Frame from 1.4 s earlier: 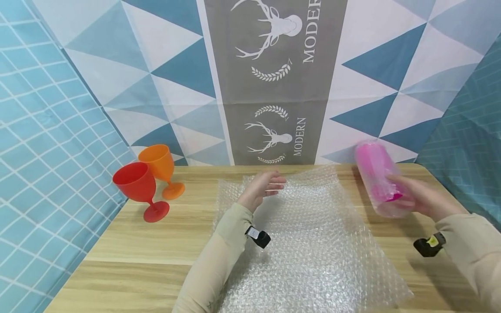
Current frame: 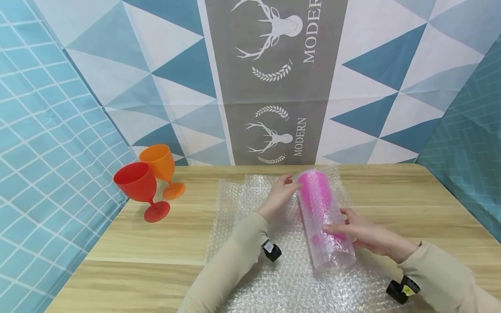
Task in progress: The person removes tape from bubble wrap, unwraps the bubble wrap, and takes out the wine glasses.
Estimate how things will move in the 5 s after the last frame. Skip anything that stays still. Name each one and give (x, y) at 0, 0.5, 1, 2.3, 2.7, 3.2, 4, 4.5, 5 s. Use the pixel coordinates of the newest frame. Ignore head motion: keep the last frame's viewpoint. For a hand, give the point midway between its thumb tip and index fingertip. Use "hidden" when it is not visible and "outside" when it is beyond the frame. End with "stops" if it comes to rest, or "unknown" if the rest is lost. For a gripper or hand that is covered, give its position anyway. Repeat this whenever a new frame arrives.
left hand: (295, 178) (312, 183) (313, 185) (307, 184) (305, 184) (303, 184) (299, 182) (307, 180) (301, 179)
right hand: (330, 221) (326, 226) (327, 204) (315, 190) stops

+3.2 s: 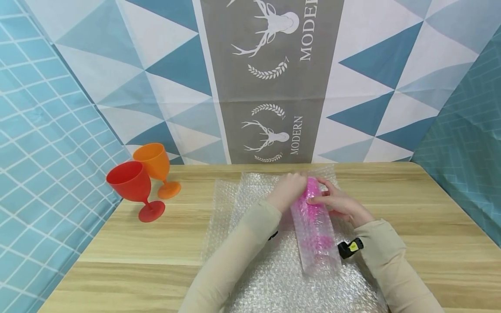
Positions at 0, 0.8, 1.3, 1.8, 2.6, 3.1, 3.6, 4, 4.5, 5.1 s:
small bubble wrap sheet: (315, 227) (316, 227) (315, 227) (315, 227) (309, 226) (308, 225) stops
left hand: (299, 183) (296, 181) (304, 179) (297, 178) (287, 181) (276, 185) (275, 185) (274, 183) (271, 183) (262, 185)

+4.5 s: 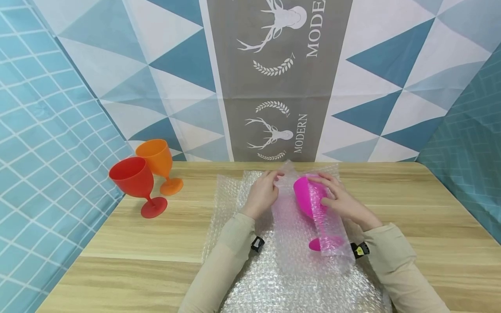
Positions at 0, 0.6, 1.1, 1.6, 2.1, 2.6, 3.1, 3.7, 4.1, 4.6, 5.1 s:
left hand: (274, 181) (266, 183) (263, 185) (260, 188) (259, 190) (259, 190) (259, 192) (257, 192) (258, 192) (254, 188) (247, 180)
right hand: (311, 191) (313, 188) (322, 185) (328, 186) (333, 182) (340, 183) (346, 188) (349, 192) stops

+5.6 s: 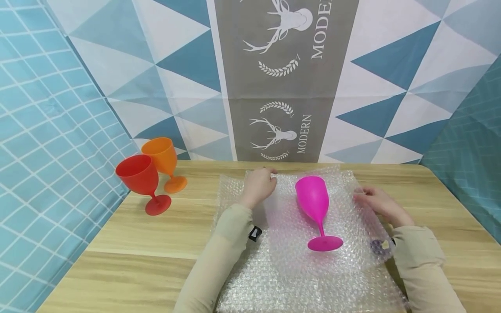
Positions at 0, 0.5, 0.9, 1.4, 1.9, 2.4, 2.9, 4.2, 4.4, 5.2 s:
pink plastic wine glass: (316, 210) (316, 211) (317, 210) (315, 212) (312, 212) (307, 206) (294, 188) (227, 161) (213, 156) (186, 162)
left hand: (272, 175) (299, 179) (311, 182) (307, 187) (304, 187) (298, 180) (282, 164) (208, 147) (193, 144) (174, 150)

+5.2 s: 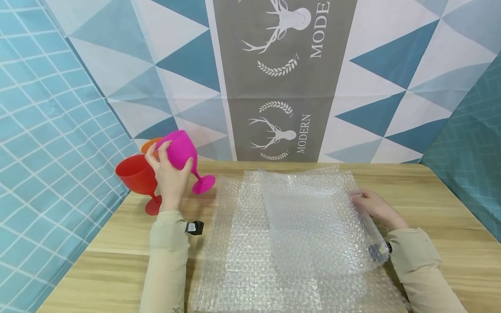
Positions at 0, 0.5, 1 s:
left hand: (174, 150) (179, 159) unknown

